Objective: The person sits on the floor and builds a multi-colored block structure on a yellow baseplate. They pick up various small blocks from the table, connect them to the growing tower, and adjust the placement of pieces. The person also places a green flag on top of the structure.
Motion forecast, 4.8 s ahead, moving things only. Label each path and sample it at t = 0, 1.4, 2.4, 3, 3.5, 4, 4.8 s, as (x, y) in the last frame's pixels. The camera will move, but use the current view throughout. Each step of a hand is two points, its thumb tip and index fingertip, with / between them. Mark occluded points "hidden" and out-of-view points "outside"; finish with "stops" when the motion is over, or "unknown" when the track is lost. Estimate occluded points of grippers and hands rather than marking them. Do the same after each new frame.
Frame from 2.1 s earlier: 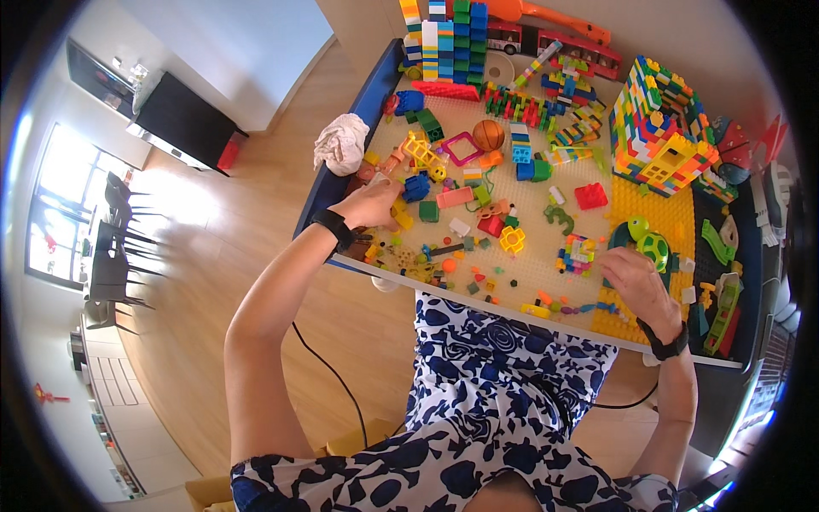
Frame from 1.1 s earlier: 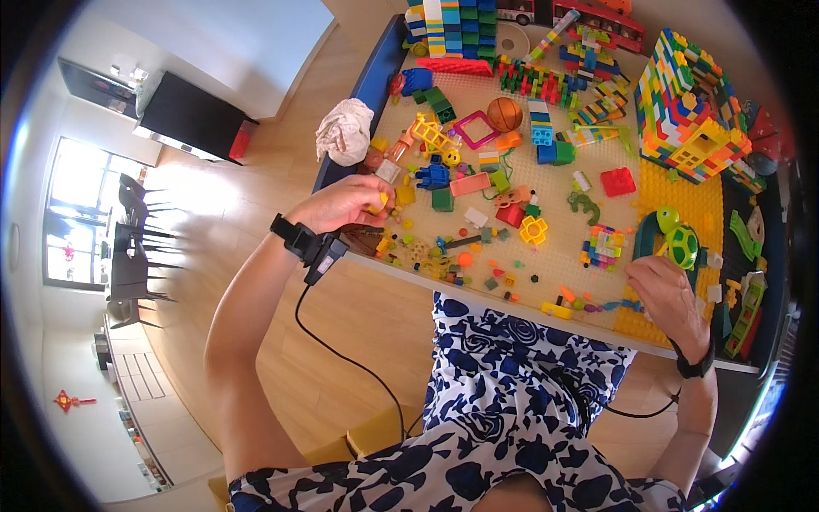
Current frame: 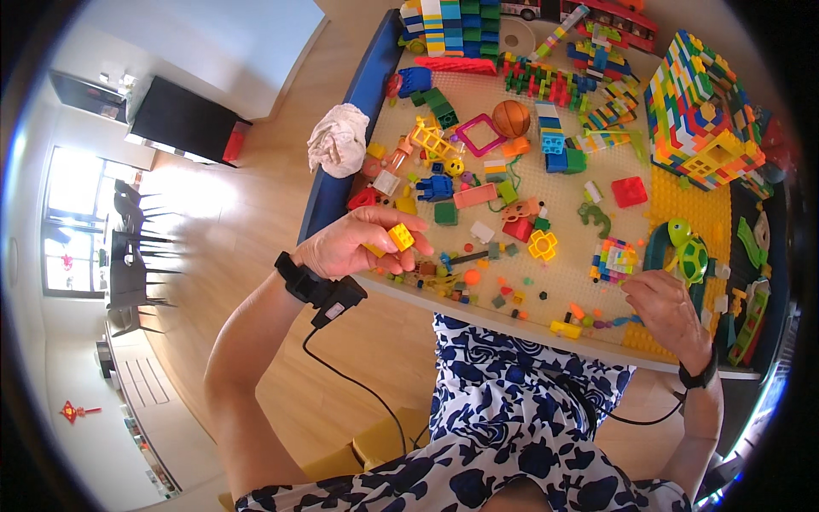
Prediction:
small white brick: hidden hidden hidden hidden (436, 139) (440, 141) (685, 220)
yellow ladder-shaped toy frame: (434, 142) (434, 142) (434, 142) (420, 150) (410, 206) stops
dark blue toy piece: (435, 187) (412, 227) (407, 239) stops
left hand: (387, 242)/(422, 228) (405, 239)/(400, 219) (422, 186)/(419, 186) (405, 169)/(406, 146) (430, 135)/(422, 137) (438, 150)/(429, 155) (657, 218)/(659, 237)

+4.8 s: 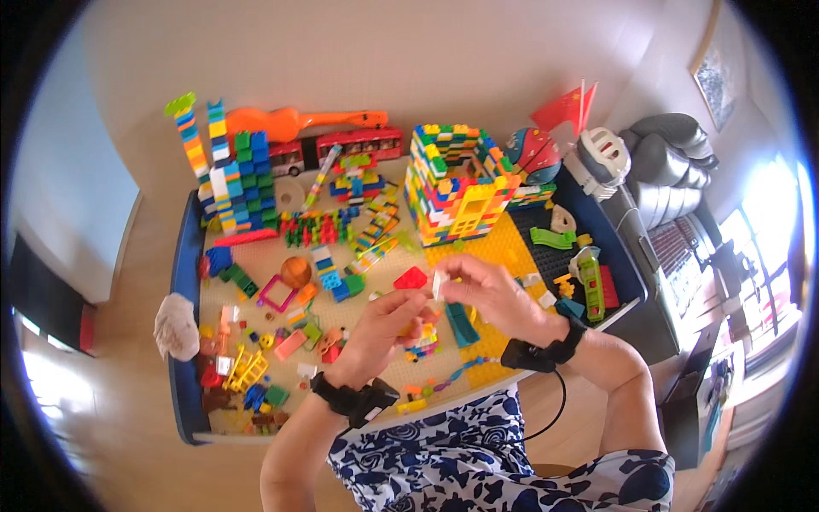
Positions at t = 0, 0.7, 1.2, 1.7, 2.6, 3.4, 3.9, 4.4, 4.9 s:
yellow brick: hidden (383, 310) (386, 315) (384, 317) (356, 292) (346, 288) (366, 308) (286, 282) (263, 283)
small white brick: (438, 284) (479, 123) (470, 128) stops
small translucent green brick: (456, 245) (456, 245) (456, 245) (456, 245) (456, 245) (418, 266) (384, 283) (282, 267) (259, 266)
colorful bead string: (461, 371) (461, 371) (461, 371) (461, 371) (461, 371) (461, 371) (461, 371) (461, 371) (442, 368)
left hand: (417, 295)/(431, 305) (379, 306)/(390, 291) (382, 317)/(394, 297) (381, 318)/(391, 299) (345, 280)/(357, 272) (313, 265)/(346, 264) (353, 275)/(376, 276) (268, 254)/(284, 258) (242, 256)/(259, 252)
right hand: (446, 286)/(439, 280) (482, 124)/(479, 124) (472, 131)/(469, 129) (469, 131)/(468, 130) (502, 116)/(496, 108) (464, 257)/(459, 251) (390, 293)/(390, 273) (432, 291)/(436, 283) (441, 404)/(443, 402)

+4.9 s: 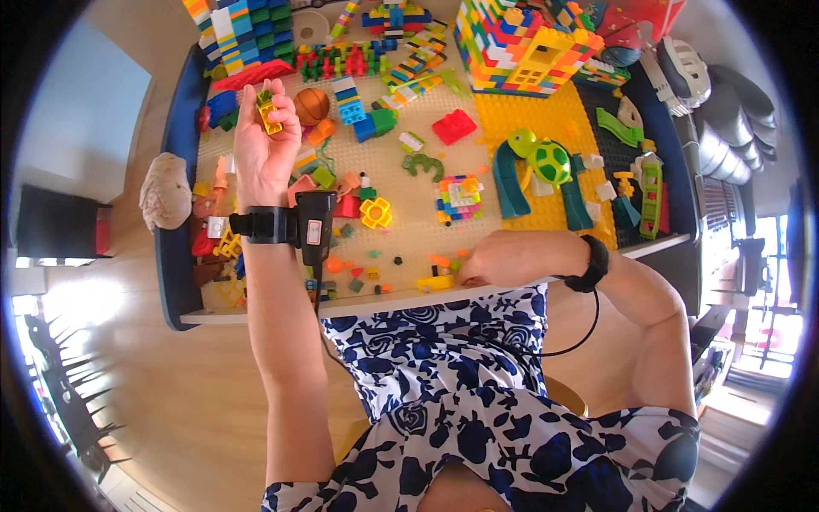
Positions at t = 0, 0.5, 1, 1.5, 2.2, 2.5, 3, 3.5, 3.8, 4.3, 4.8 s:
yellow brick: (270, 119) (198, 147) (206, 156) (218, 154) (231, 152) (240, 150) (430, 122) (431, 146) stops
lime green brick: (322, 177) (322, 177) (322, 177) (323, 176) (324, 175) (482, 112) (576, 20) (553, 25) (554, 27) (554, 28) (554, 18)
small translucent green brick: (265, 99) (191, 129) (200, 141) (216, 139) (230, 139) (239, 134) (432, 102) (435, 131) stops
colorful bead string: (484, 239) (458, 232) (500, 247) stops
left hand: (244, 90)/(267, 82) (173, 126)/(187, 115) (177, 143)/(190, 127) (192, 135)/(204, 123) (210, 132)/(221, 121) (223, 129)/(232, 114) (420, 89)/(437, 83) (426, 111)/(440, 108) stops
right hand: (475, 288)/(477, 285) (452, 221)/(437, 211) (385, 207)/(361, 188) (330, 195)/(332, 181) (336, 186)/(324, 170) (485, 131)/(472, 98) (572, 31)/(565, 15) (557, 33)/(548, 20) (555, 36)/(546, 23) (555, 35)/(544, 25) (555, 27)/(547, 17)

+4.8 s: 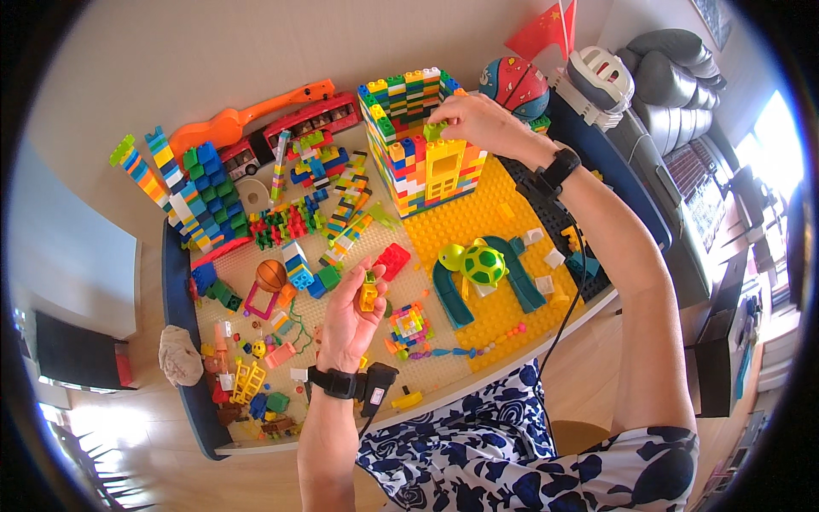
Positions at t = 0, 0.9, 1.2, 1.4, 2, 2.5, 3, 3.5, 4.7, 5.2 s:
yellow brick: (367, 297) (369, 298) (370, 297) (370, 298) (367, 293) (371, 286) (384, 280) (443, 229) (453, 122) (453, 124)
small translucent green brick: (370, 278) (372, 279) (373, 279) (373, 280) (371, 275) (367, 268) (375, 265) (384, 273) (391, 279) (392, 279)
left hand: (356, 270)/(368, 259) (357, 272)/(368, 261) (358, 272)/(370, 261) (358, 273)/(370, 263) (357, 268)/(366, 259) (353, 263)/(370, 253) (360, 261)/(379, 245) (373, 271)/(383, 258) (380, 275)/(389, 263) (380, 276)/(389, 265)
right hand: (446, 130)/(437, 120) (438, 132)/(430, 124) (439, 131)/(431, 125) (438, 131)/(429, 124) (439, 134)/(431, 127) (437, 132)/(431, 122) (389, 295)/(381, 266) (442, 234)/(434, 217) (459, 124)/(453, 116) (458, 127)/(452, 119)

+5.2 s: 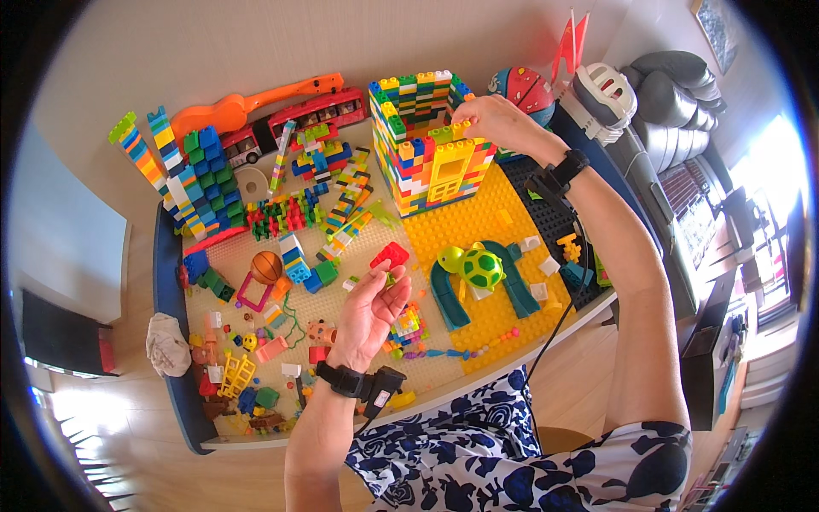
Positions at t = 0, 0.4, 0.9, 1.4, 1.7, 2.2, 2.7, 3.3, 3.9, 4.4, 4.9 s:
yellow brick: (461, 128) (461, 118) (450, 140) stops
right hand: (465, 131)/(460, 122) (469, 122)/(464, 114) (457, 141)/(455, 132) (454, 144)/(453, 135) (454, 146)/(451, 136) (455, 146)/(451, 142) (446, 126)/(446, 123) (430, 132)/(449, 129) stops

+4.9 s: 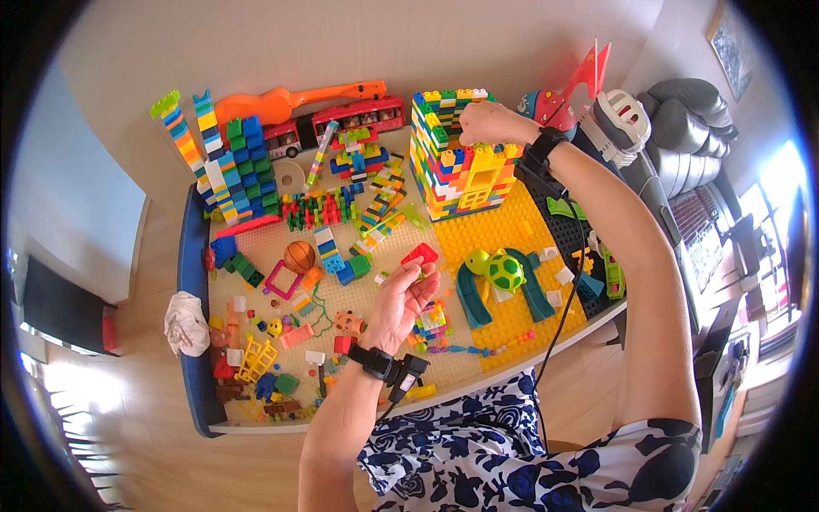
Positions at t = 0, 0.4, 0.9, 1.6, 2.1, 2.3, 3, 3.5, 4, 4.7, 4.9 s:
lime green brick: hidden hidden hidden hidden hidden hidden hidden (481, 114) (508, 135) (499, 132) (509, 123)
red brick: hidden hidden hidden hidden hidden hidden hidden (475, 126) (481, 130) (488, 136) (490, 138)
left hand: (414, 266)/(423, 260) (415, 267)/(424, 261) (413, 228)/(426, 230) (462, 141)/(452, 138) (463, 144)/(449, 140) (470, 144)/(451, 143) (463, 144)/(450, 137) (464, 105)/(452, 110) (494, 136)/(483, 117) (471, 166)/(468, 141) (481, 152)/(476, 123)
right hand: (468, 142)/(479, 139) (467, 143)/(480, 140) (496, 160)/(488, 140) (479, 170)/(476, 150) (477, 170)/(474, 150) (476, 169)/(476, 153) (474, 170)/(473, 147) (489, 159)/(478, 132) (505, 141)/(500, 124) (498, 139)/(488, 125) (505, 131)/(499, 121)

